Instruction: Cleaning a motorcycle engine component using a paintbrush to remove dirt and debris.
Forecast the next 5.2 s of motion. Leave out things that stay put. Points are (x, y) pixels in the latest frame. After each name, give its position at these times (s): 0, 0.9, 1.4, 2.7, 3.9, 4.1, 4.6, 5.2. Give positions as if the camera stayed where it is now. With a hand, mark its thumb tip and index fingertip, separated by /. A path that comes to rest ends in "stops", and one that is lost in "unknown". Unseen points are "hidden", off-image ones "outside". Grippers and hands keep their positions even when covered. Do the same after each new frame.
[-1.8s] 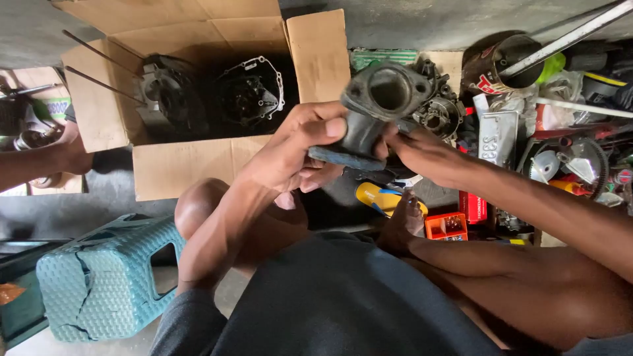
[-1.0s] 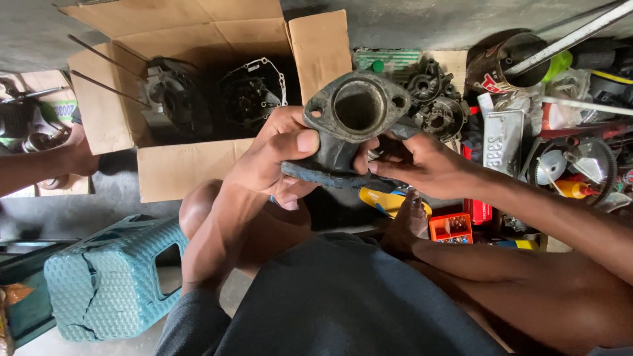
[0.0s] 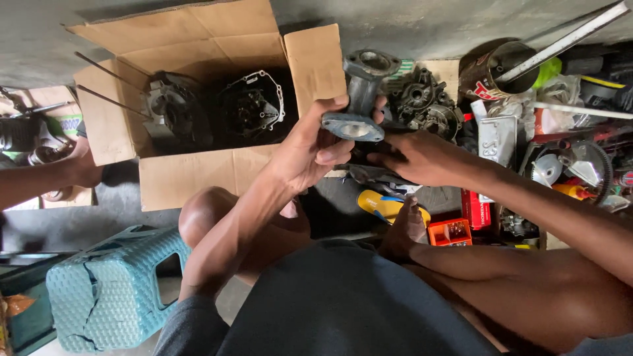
metal intake manifold pipe: (362, 97) (363, 88) (358, 94) (316, 98) (363, 197) (356, 164) (338, 127) (324, 119)
black rag: (374, 153) (364, 157) (358, 155) (380, 112) (494, 160) (497, 172) (486, 185) (492, 176)
left hand: (348, 90)/(364, 112) (342, 82)/(355, 103) (339, 88)/(360, 109) (330, 86)/(333, 86) (355, 194)/(354, 196) (344, 166)/(342, 162) (323, 137)/(315, 132) (311, 132)/(304, 126)
right hand: (377, 157)/(384, 153) (365, 164)/(375, 86) (362, 157)/(348, 121) (422, 110)/(416, 102) (528, 189)/(541, 189) (525, 189)/(537, 190) (505, 194)/(524, 194) (517, 186)/(525, 189)

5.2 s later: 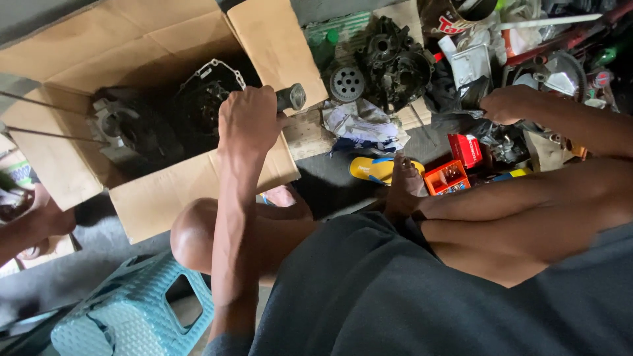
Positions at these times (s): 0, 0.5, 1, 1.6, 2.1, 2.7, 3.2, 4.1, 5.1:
metal intake manifold pipe: (284, 99) (254, 107) (220, 82) (243, 110) (262, 132) (265, 140) (267, 138) (282, 133) hidden
black rag: (465, 111) (332, 157) hidden hidden (269, 139) stops
white and navy cloth: (362, 126) (362, 126) (362, 126) (362, 126) (362, 126) (344, 136) (351, 141) (508, 133) (433, 90)
left hand: (275, 117)/(265, 113) (231, 124)/(238, 126) (241, 62)/(236, 60) (243, 124)/(236, 121) (247, 147)/(240, 153) (252, 160)/(244, 155) (254, 157)/(246, 152) (270, 146)/(261, 147) (314, 170)/(315, 174)
right hand: (491, 114)/(500, 115) (385, 118)/(412, 112) (245, 114)/(248, 108) (302, 139)/(308, 132) (423, 73)/(421, 54) (355, 165)/(362, 160) (364, 164)/(372, 155) (482, 106)/(500, 107) (456, 85)/(442, 76)

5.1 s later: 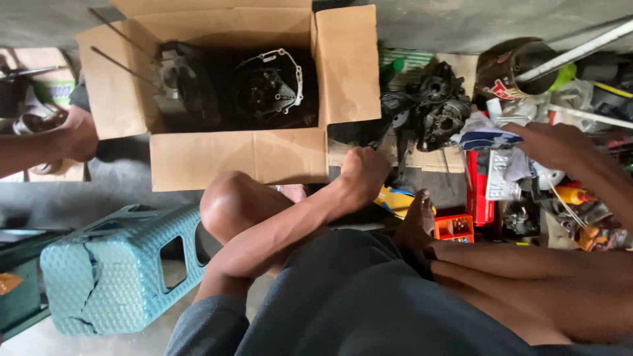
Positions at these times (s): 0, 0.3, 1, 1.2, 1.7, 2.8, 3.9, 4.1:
white and navy cloth: (492, 140) (501, 103) (335, 20) (330, 32) (321, 28) (341, 49) stops
left hand: (368, 170)/(367, 174) (356, 164)/(365, 174) (366, 164)/(361, 163) (369, 164)/(359, 159) (363, 161)/(354, 156) (358, 154)/(354, 156) (366, 199)/(365, 199) (359, 195)/(361, 197)
right hand: (520, 143)/(506, 131) (512, 105)/(535, 100) (336, 56)/(338, 43) (325, 58)/(342, 40) (314, 19)/(322, 15) (349, 45)/(351, 7) (444, 194)/(444, 186) (418, 206)/(414, 202)

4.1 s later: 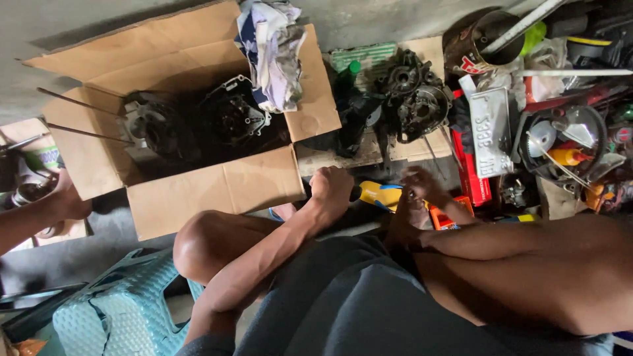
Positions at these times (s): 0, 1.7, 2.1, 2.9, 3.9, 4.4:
metal intake manifold pipe: (354, 193) (354, 189) (339, 187) (328, 179) (372, 117) (392, 109)
paintbrush: (383, 143) (383, 143) (383, 143) (384, 150) (562, 57) (556, 71)
left hand: (334, 189)/(337, 190) (340, 190)/(335, 189) (327, 183)/(324, 184) (319, 174)/(316, 178) (376, 137)/(375, 132) (399, 123)/(391, 111)
right hand: (407, 183)/(401, 180) (400, 174)/(396, 172) (460, 260)/(440, 241) (378, 167)/(381, 159) (555, 63)/(559, 43) (559, 69)/(568, 48)

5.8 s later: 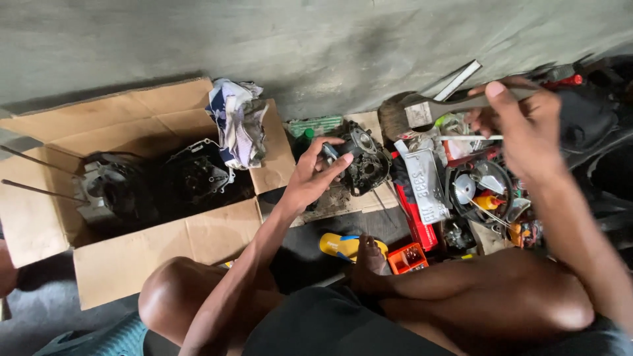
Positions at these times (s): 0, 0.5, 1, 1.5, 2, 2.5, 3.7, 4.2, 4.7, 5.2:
metal intake manifold pipe: (347, 147) (341, 144) (341, 143) (344, 148) (336, 139) (338, 140) (347, 148) (347, 149) (350, 147) (350, 154)
paintbrush: (445, 108) (460, 123) (445, 124) (446, 106) (434, 121) (432, 125) (432, 130) (426, 138) (444, 127) (474, 117)
left hand: (350, 161)/(343, 143) (345, 161)/(336, 140) (342, 157)/(333, 140) (347, 168)/(339, 141) (337, 156)/(330, 138) (340, 160)/(336, 146) (348, 168)/(339, 142) (349, 169)/(341, 145) (348, 168)/(341, 143) (351, 175)/(345, 141)
right hand: (490, 88)/(477, 94) (481, 130)/(474, 108) (471, 129)/(465, 111) (476, 124)/(476, 108) (465, 141)/(462, 108) (460, 146)/(458, 117) (460, 146)/(457, 123) (456, 152)/(451, 130) (470, 140)/(468, 117) (525, 114)/(515, 108)

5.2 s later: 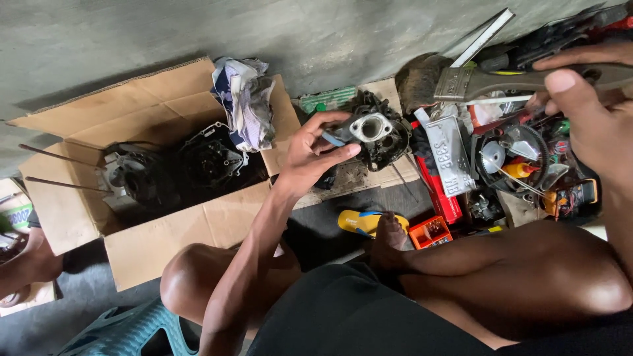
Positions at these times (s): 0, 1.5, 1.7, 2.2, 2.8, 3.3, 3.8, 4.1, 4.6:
metal intake manifold pipe: (354, 132) (347, 119) (347, 119) (351, 124) (351, 122) (355, 123) (357, 124) (353, 122) (351, 119)
paintbrush: (494, 82) (457, 101) (445, 105) (443, 108) (446, 106) (465, 92) (472, 81) (459, 86) (452, 91)
left hand: (355, 154)/(348, 118) (345, 140)/(337, 122) (344, 139)/(339, 122) (349, 143)/(344, 131) (346, 136)/(340, 138) (348, 140)/(344, 136) (351, 144)/(346, 132) (351, 145)/(347, 126) (347, 139)/(342, 128)
right hand: (554, 74)/(542, 68) (485, 121)/(480, 98) (474, 132)/(463, 114) (472, 128)/(466, 87) (480, 122)/(467, 92) (498, 103)/(491, 75) (508, 79)/(499, 66) (494, 77)/(483, 70) (488, 83)/(473, 75)

